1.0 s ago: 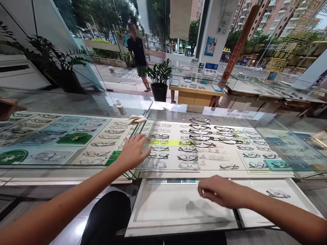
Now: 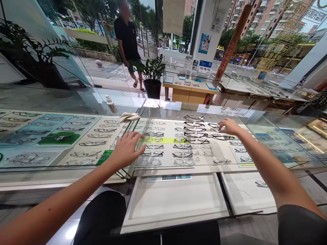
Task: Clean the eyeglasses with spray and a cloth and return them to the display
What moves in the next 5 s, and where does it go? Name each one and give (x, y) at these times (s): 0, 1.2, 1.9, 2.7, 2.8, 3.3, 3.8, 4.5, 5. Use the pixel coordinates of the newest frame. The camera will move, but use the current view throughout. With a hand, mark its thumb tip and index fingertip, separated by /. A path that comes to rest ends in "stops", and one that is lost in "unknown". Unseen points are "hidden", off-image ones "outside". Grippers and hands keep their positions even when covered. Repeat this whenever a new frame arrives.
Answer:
dark-framed eyeglasses: (219, 127) (218, 182) (210, 176) (217, 141) (217, 141) (217, 143) (216, 146) stops
black-framed eyeglasses: (224, 137) (224, 137) (224, 137) (224, 137) (224, 137) (224, 137) (224, 137) (227, 137) (225, 186)
right hand: (220, 130)/(220, 131) (229, 183)/(227, 182) (217, 176)/(215, 177) (218, 145)/(216, 145) (218, 144)/(216, 144) (218, 146)/(218, 147) (218, 152)/(215, 150) (227, 139)/(222, 139) (236, 187)/(227, 187)

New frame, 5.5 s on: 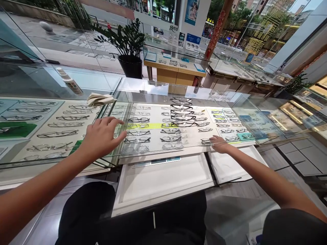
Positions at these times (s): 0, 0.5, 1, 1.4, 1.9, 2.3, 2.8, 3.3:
right hand: (212, 146)/(208, 142) (212, 141)/(207, 138) (211, 141)/(210, 142) (213, 142)/(213, 143) (212, 141)/(208, 139) (207, 151)/(202, 150) (187, 111)/(191, 113) (183, 102)/(183, 102)

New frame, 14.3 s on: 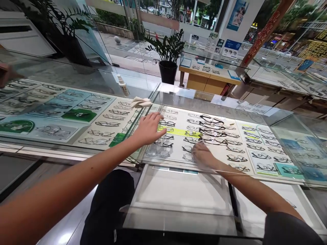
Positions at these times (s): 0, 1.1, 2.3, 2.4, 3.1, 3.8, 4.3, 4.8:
bunch of black eyeglasses: (212, 122) (212, 123) (207, 207) (212, 193) (217, 145) (216, 147) (216, 148) (215, 153)
right hand: (191, 156)/(190, 153) (213, 125)/(213, 124) (221, 206)/(219, 201) (221, 194)/(220, 193) (219, 146)/(217, 146) unknown

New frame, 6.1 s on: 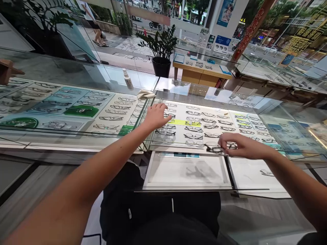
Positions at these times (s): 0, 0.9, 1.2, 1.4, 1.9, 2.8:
bunch of dark-framed eyeglasses: (219, 149) (213, 142) (212, 141) (212, 141) (212, 141) (213, 137)
left hand: (171, 115)/(168, 109) (171, 115)/(168, 109) (170, 115)/(168, 109) (171, 115)/(168, 109) (171, 114)/(168, 109) (166, 119)/(166, 111)
right hand: (226, 152)/(228, 152) (218, 147)/(218, 147) (216, 145)/(215, 145) (216, 145)/(215, 146) (216, 149)/(214, 147) (195, 143)/(194, 142)

